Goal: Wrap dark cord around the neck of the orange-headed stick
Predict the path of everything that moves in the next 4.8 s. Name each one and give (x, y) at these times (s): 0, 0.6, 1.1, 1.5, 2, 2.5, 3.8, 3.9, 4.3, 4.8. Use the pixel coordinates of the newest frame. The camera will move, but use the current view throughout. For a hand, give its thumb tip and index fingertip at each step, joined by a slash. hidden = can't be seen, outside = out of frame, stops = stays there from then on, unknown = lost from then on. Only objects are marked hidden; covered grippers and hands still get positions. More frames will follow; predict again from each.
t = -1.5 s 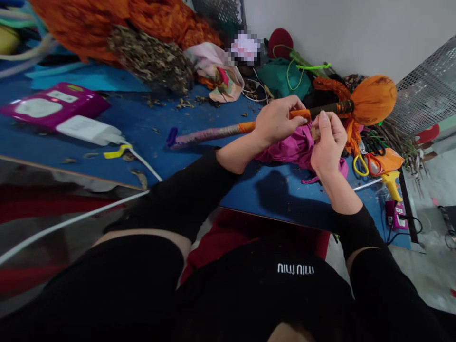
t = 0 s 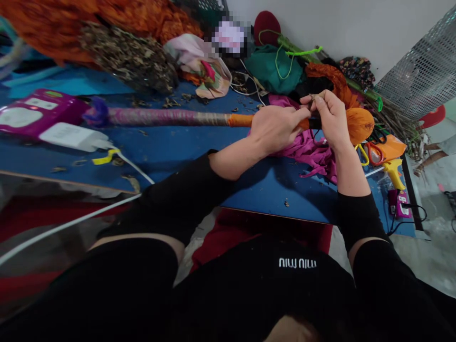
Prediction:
long stick with orange fabric head: (248, 121) (271, 103) (280, 99) (281, 94) (291, 105) (287, 106) (250, 127) (250, 127) (231, 110) (283, 104)
thin dark cord: (314, 116) (316, 113) (321, 97) (315, 83) (319, 98) (309, 101) (316, 118) (316, 118) (323, 107) (327, 102)
left hand: (297, 127)/(308, 116) (280, 113)/(285, 106) (286, 107)/(295, 101) (291, 103)/(295, 96) (301, 112)/(298, 97) (295, 112)/(296, 108) (301, 131)/(310, 114) (301, 131)/(310, 116) (291, 115)/(294, 104) (289, 112)/(296, 103)
right hand: (311, 90)/(310, 110) (373, 91)/(372, 107) (303, 109)/(301, 111) (299, 105)/(296, 118) (327, 96)/(309, 113) (311, 93)/(302, 111) (314, 86)/(309, 107) (313, 86)/(309, 107) (350, 94)/(351, 110) (334, 111)/(327, 120)

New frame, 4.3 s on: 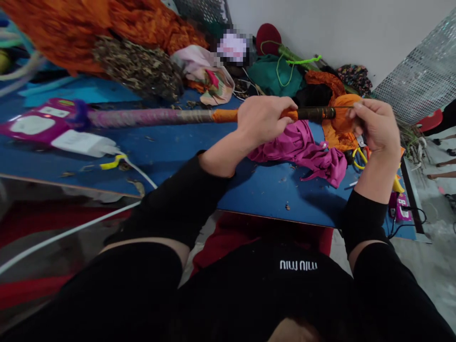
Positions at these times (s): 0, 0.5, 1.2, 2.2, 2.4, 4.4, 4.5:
long stick with orange fabric head: (234, 116) (284, 110) (286, 107) (287, 116) (290, 121) (282, 106) (281, 105)
thin dark cord: (322, 113) (326, 108) (315, 99) (308, 112) (308, 116) (320, 100) (318, 97)
left hand: (291, 120)/(294, 110) (290, 118)/(297, 109) (294, 114)/(299, 108) (294, 126)/(295, 122) (297, 131)/(298, 127) (288, 119)/(294, 106) (288, 116)/(293, 104)
right hand: (348, 100)/(349, 115) (333, 116)/(326, 125) (320, 102)/(305, 116) (320, 97)/(310, 112) (314, 100)/(305, 118) (302, 113)/(299, 115) (293, 115)/(295, 122)

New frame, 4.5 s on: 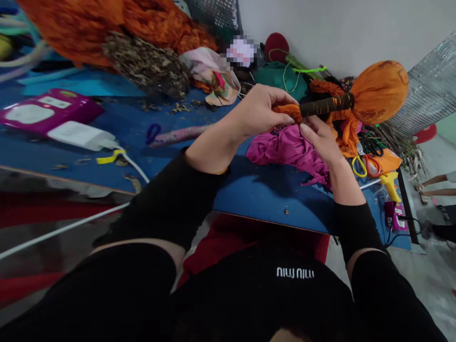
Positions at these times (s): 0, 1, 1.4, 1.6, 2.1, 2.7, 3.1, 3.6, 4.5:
long stick with orange fabric head: (286, 111) (289, 118) (290, 121) (291, 123) (250, 137) (258, 133) (245, 119) (288, 119) (293, 118)
thin dark cord: (322, 106) (315, 115) (311, 121) (309, 125) (318, 140) (321, 145) (325, 134) (324, 127) (322, 113)

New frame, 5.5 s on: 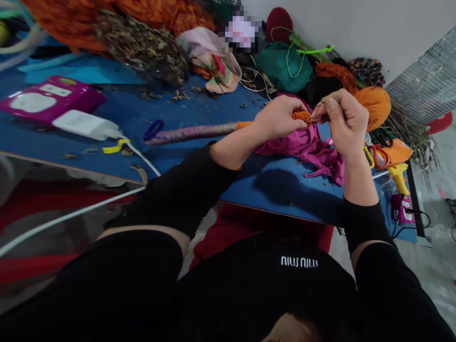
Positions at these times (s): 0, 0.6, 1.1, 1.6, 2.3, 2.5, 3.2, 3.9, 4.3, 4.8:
long stick with orange fabric head: (298, 117) (258, 124) (243, 107) (290, 102) (291, 98) (295, 102) (295, 112) (299, 121) (256, 124) (253, 118)
thin dark cord: (318, 115) (325, 128) (331, 117) (334, 101) (328, 91) (328, 96) (318, 109) (322, 121) (326, 126) (326, 126)
left hand: (303, 124)/(305, 121) (303, 134)/(315, 119) (296, 118)/(303, 110) (303, 113)/(300, 106) (301, 112)/(304, 103) (300, 116)/(306, 101) (302, 122)/(303, 116) (304, 130)/(306, 126) (304, 134)/(315, 117) (302, 130)/(312, 123)
right hand: (329, 93)/(317, 116) (328, 92)/(319, 113) (368, 92)/(365, 108) (341, 110)/(342, 120) (322, 107)/(305, 120) (321, 103)/(303, 118) (328, 97)/(317, 118) (330, 91)/(312, 107) (321, 88)/(316, 107) (328, 91)/(326, 110)

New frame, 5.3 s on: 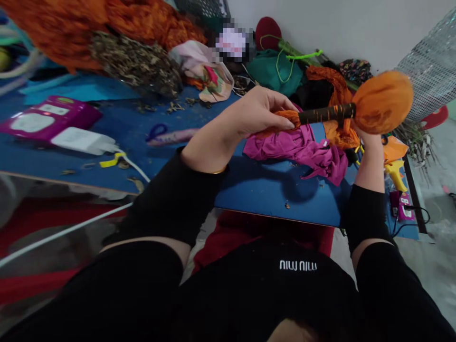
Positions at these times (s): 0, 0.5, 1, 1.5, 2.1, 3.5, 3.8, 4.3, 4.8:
long stick with orange fabric head: (286, 117) (281, 98) (298, 107) (296, 108) (293, 118) (290, 120) (288, 120) (288, 121) (291, 117)
thin dark cord: (328, 114) (320, 83) (330, 96) (328, 96) (328, 105) (323, 109) stops
left hand: (298, 127)/(296, 119) (288, 108)/(290, 100) (303, 117)/(305, 100) (300, 119)/(300, 100) (299, 94)/(299, 78) (281, 133)/(286, 129) (288, 132)/(287, 132) (282, 134)/(284, 131) (291, 124)/(289, 125)
right hand: (352, 105)/(349, 117) (298, 108)/(296, 125) (342, 89)/(322, 110) (324, 97)/(323, 110) (317, 101)/(318, 112) (310, 98)/(312, 116) (307, 99)/(310, 116) (313, 99)/(310, 115) (316, 95)/(314, 116)

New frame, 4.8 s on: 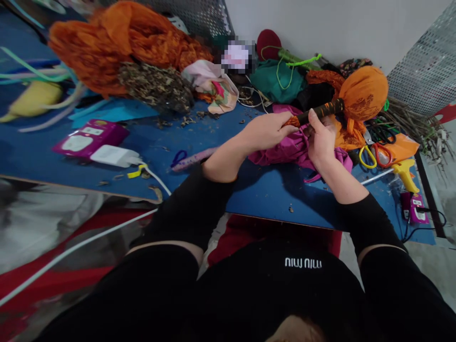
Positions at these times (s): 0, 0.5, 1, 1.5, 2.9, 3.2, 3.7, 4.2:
long stick with orange fabric head: (292, 122) (292, 120) (288, 115) (289, 120) (251, 136) (239, 128) (282, 121) (276, 107)
thin dark cord: (323, 111) (322, 110) (315, 104) (305, 113) (310, 130) (319, 126) (315, 113) (310, 97)
left hand: (293, 128)/(291, 129) (294, 125)/(293, 121) (291, 121)/(295, 114) (292, 125)/(293, 122) (300, 138)/(301, 135) (291, 132)/(293, 123) (290, 128)/(295, 124) (284, 115)/(289, 110)
right hand: (315, 99)/(315, 119) (312, 99)/(315, 119) (324, 97)/(311, 121) (307, 103)/(297, 123) (305, 109)/(307, 114) (339, 98)/(340, 113) unknown

